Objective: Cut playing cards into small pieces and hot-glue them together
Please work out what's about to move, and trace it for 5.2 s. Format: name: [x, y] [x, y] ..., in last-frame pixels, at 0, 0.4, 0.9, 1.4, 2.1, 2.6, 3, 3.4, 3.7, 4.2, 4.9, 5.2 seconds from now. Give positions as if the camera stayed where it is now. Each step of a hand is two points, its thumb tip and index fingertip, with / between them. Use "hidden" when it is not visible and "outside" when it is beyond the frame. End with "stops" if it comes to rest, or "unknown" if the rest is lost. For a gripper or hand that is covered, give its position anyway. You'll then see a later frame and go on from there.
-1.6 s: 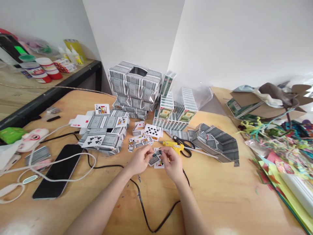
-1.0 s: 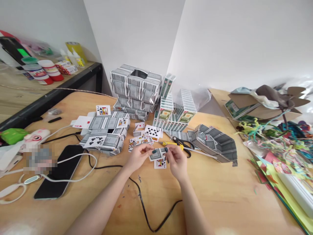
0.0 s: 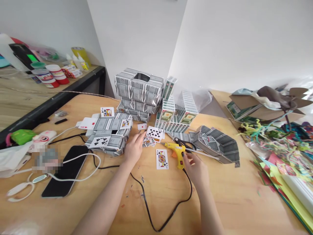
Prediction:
yellow hot glue gun: [177, 151] [177, 150] [184, 142] [173, 143] [174, 143] [177, 145] [175, 148] stops
red diamond card piece: hidden [145, 140] [147, 136] [153, 143] [154, 144] [152, 141] [145, 135] [137, 132] [137, 132] [136, 132] [138, 131] [139, 131]
left hand: [142, 141]/[146, 132] [142, 142]/[145, 140] [144, 144]/[147, 143] [150, 149]/[151, 149] [150, 150]/[152, 151] [147, 149]/[149, 149] [142, 143]/[143, 142] [134, 142]/[134, 138] [134, 141]/[134, 139] [133, 140]/[133, 138] [135, 140]/[135, 138] [135, 140]/[136, 139]
right hand: [184, 156]/[185, 156] [176, 157]/[180, 155] [178, 149]/[180, 151] [169, 152]/[175, 154] [173, 153]/[175, 156] [173, 152]/[177, 155] [171, 153]/[180, 152] [152, 152]/[149, 143] [147, 148]/[146, 146] [150, 149]/[148, 143] [147, 150]/[150, 148] [149, 154]/[151, 149]

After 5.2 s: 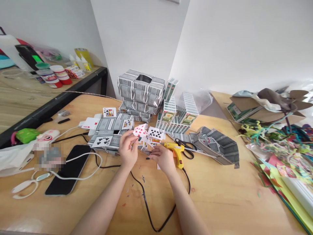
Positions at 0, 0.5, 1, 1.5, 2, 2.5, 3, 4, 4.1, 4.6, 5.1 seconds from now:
red diamond card piece: [140, 132] [144, 134] [147, 134] [148, 137] [150, 144] [151, 148] [153, 149] [153, 152] [152, 152] [153, 155] [153, 157]
small card strip: hidden [150, 159] [147, 161] [148, 155] [161, 146] [161, 149] [160, 150] [160, 150] [160, 150] [159, 153] [158, 155]
left hand: [137, 141]/[138, 139] [140, 141]/[141, 140] [142, 141]/[143, 140] [143, 142]/[144, 139] [146, 143]/[142, 136] [149, 144]/[149, 143] [150, 145]/[150, 144] [151, 147]/[153, 146] [148, 144]/[154, 147] [155, 151]/[156, 149] [155, 153]/[155, 154]
right hand: [150, 155]/[152, 149] [154, 160]/[153, 158] [154, 164]/[152, 162] [152, 159]/[153, 159] [164, 149]/[161, 149] [162, 151]/[163, 145] [165, 148]/[165, 148] [165, 147]/[165, 148] [165, 148]/[164, 148] [164, 152]/[160, 149] [162, 154]/[157, 152]

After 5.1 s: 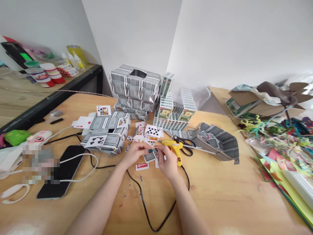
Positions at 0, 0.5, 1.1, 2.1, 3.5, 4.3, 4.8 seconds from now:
yellow hot glue gun: [175, 147] [175, 147] [175, 147] [175, 147] [175, 141] [174, 141] [166, 142]
red diamond card piece: [150, 155] [152, 156] [153, 154] [205, 139] hidden hidden hidden
red diamond card piece: hidden hidden hidden hidden [139, 138] [142, 139] [146, 143]
left hand: [152, 151]/[152, 152] [154, 152]/[152, 154] [154, 150]/[153, 152] [147, 149]/[148, 147] [135, 138]/[136, 138] [135, 139]/[137, 137] [139, 140]/[141, 140]
right hand: [159, 152]/[154, 150] [160, 152]/[155, 150] [162, 149]/[159, 147] [202, 144]/[207, 141] [171, 149]/[176, 152] [168, 145]/[173, 149] [163, 148]/[169, 151]

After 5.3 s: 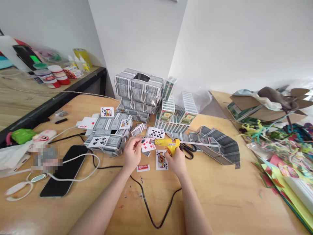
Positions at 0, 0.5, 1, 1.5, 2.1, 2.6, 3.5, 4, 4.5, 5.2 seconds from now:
yellow hot glue gun: [169, 144] [171, 144] [171, 150] stops
red diamond card piece: [148, 145] [146, 144] [138, 139] [140, 140] [141, 140] [146, 144] [150, 150] [151, 152] [151, 153] [151, 164]
gray patterned card strip: [147, 153] [147, 153] [147, 153] [147, 153] [141, 156] [154, 147] [157, 151] [157, 151] [158, 152] [157, 160]
left hand: [141, 142]/[142, 141] [138, 141]/[140, 140] [131, 139]/[131, 137] [133, 140]/[134, 138] [134, 139]/[135, 137] [140, 142]/[142, 139] [145, 146]/[148, 144] [146, 146]/[149, 145] [146, 145]/[150, 152] [154, 158]/[154, 159]
right hand: [167, 151]/[170, 153] [170, 152]/[172, 152] [168, 155]/[179, 153] [147, 159]/[147, 152] [149, 160]/[147, 161] [160, 150]/[159, 152] [161, 151]/[163, 155] [162, 151]/[165, 156] [162, 152]/[163, 156] [159, 155]/[158, 161]

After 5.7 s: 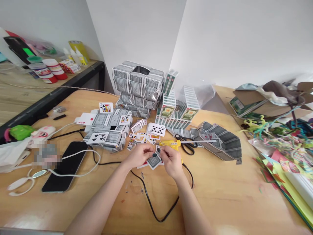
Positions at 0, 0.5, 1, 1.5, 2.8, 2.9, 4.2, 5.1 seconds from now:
red diamond card piece: [154, 161] [157, 156] [159, 152] [196, 145] hidden hidden hidden hidden
gray patterned card strip: [158, 154] [162, 150] [165, 148] hidden hidden hidden hidden hidden
red diamond card piece: hidden hidden hidden hidden [141, 133] [141, 133] [149, 142] [152, 144]
left hand: [153, 154]/[154, 156] [158, 151]/[158, 152] [157, 149]/[158, 146] [149, 142]/[151, 147] [139, 139]/[141, 130] [139, 138]/[141, 130] [143, 144]/[147, 144] [145, 144]/[148, 146]
right hand: [161, 151]/[159, 156] [165, 147]/[165, 153] [172, 143]/[172, 146] [200, 142]/[199, 141] [171, 150]/[177, 153] [172, 149]/[177, 152] [165, 148]/[171, 151] [168, 149]/[171, 153]

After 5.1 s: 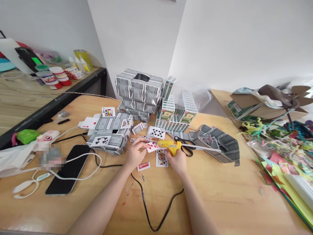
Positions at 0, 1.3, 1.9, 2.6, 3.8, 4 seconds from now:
red diamond card piece: [152, 146] hidden [143, 138] [148, 144] [155, 155] [155, 154]
card strip with red label: [144, 166] [144, 166] [143, 166] [160, 151] [161, 152] [162, 153]
right hand: [168, 151]/[171, 155] [172, 151]/[178, 153] [147, 168]/[145, 165] [163, 152]/[164, 157] [165, 152]/[167, 158] [165, 151]/[167, 158]

